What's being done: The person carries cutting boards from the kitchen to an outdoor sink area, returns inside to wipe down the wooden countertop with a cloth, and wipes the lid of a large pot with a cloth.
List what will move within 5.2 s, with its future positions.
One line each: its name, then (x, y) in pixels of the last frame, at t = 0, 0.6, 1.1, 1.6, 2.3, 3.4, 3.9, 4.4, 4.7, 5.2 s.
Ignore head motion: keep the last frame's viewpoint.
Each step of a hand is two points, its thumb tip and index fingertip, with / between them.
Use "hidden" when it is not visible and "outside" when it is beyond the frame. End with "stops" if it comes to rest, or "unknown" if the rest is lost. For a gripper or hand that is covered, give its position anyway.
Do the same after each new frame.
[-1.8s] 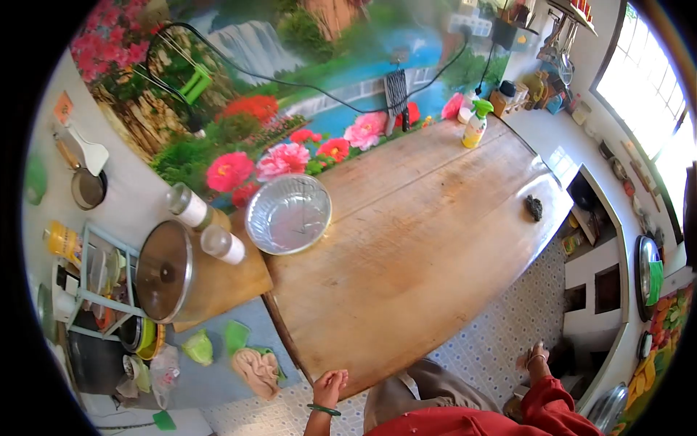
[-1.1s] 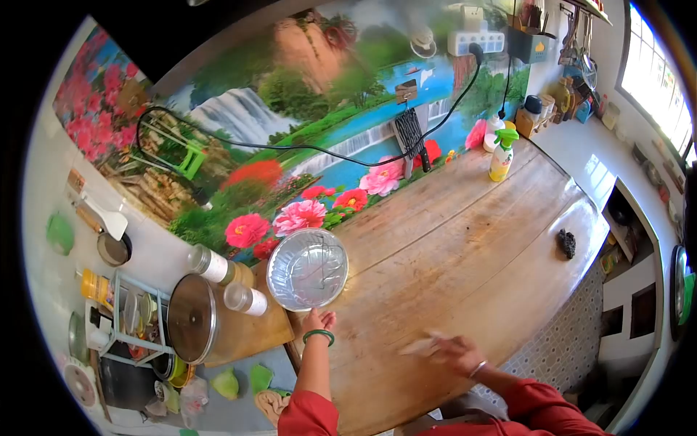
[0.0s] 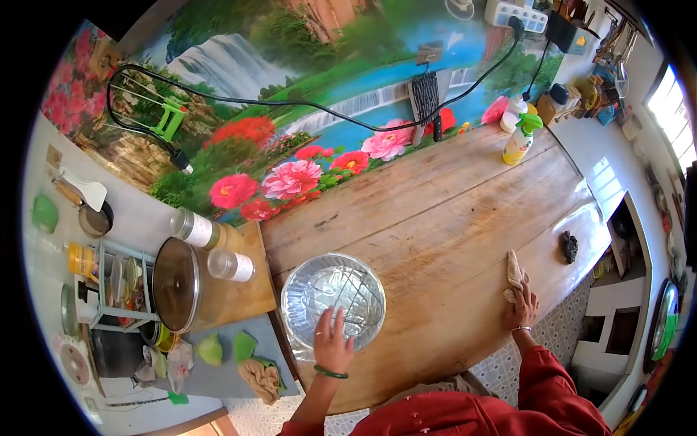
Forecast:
thin wire steamer rack: (351, 298) (344, 290) (287, 219) (281, 217) (284, 216) hidden hidden hidden hidden hidden
beige wiping cloth: (514, 275) (519, 272) (515, 271) (511, 265) (510, 266) (525, 276) (547, 293) (566, 310) (576, 320) (548, 201)
left hand: (351, 339)/(337, 312) (346, 316)/(327, 297) (273, 237)/(262, 211) (275, 226)/(264, 207) (292, 231)/(290, 226) (328, 325)/(329, 320) unknown

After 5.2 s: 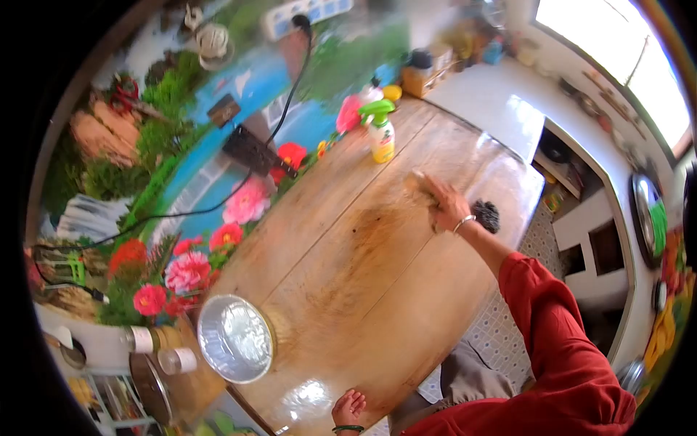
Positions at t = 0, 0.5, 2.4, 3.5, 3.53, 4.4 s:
beige wiping cloth: (423, 190) (386, 198) (526, 268) (566, 182) (571, 180) (567, 107)
left hand: (349, 397)/(350, 391) (351, 397)/(352, 392) (529, 275)/(521, 273) (564, 173)/(561, 176) (567, 168)/(565, 172) (576, 120)/(574, 121)
right hand: (435, 209)/(429, 179) (392, 223)/(381, 211) (552, 282)/(547, 284) (594, 223)/(591, 223) (594, 221)/(591, 221) (613, 205)/(610, 206)

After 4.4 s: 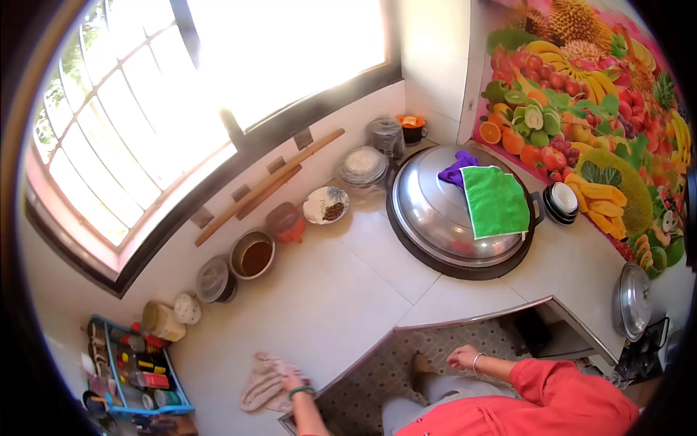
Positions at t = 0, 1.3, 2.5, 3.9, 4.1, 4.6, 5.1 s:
beige wiping cloth: (266, 384) (367, 233) (378, 262) (414, 287) (490, 234) (526, 224) (523, 217)
green cloth with white trim: (494, 202) (494, 202) (520, 171) (579, 275) stops
purple cloth: (456, 169) (456, 169) (476, 175) (584, 255) stops
left hand: (286, 365)/(287, 367) (388, 239)/(381, 220) (409, 280)/(394, 255) (418, 283)/(414, 284) (478, 243)/(470, 241) (505, 218)/(498, 210) (490, 226)/(488, 221)
right hand: (448, 359)/(447, 362) (464, 328)/(460, 329) (512, 163)/(515, 154) (527, 244)/(524, 241) (511, 249)/(503, 230) (540, 229)/(529, 230) (545, 202)/(533, 204)

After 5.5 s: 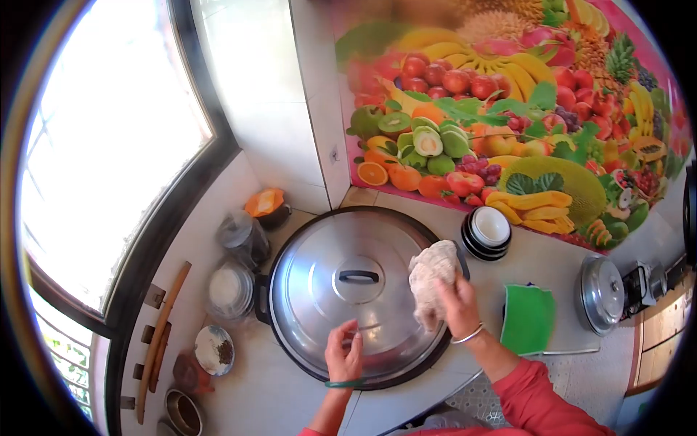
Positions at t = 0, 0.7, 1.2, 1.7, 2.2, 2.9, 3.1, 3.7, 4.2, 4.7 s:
beige wiping cloth: (432, 278) (399, 246) (287, 263) (268, 310) (348, 220) (422, 240) (433, 253) (422, 378) (422, 271) (330, 253)
left hand: (360, 335)/(355, 322) (364, 271)/(355, 262) (364, 278)/(350, 265) (363, 279)/(356, 267) (375, 276)/(358, 265) (387, 277)/(371, 265) (387, 278)/(373, 264) (389, 280)/(377, 267) (359, 285)/(351, 260) (352, 286)/(357, 275)
right hand: (438, 281)/(432, 270) (395, 264)/(388, 243) (289, 290)/(273, 287) (273, 316)/(267, 317) (337, 210)/(340, 211) (436, 231)/(433, 228) (451, 251)/(448, 248) (427, 381)/(421, 380) (431, 284)/(425, 271) (320, 271)/(311, 270)

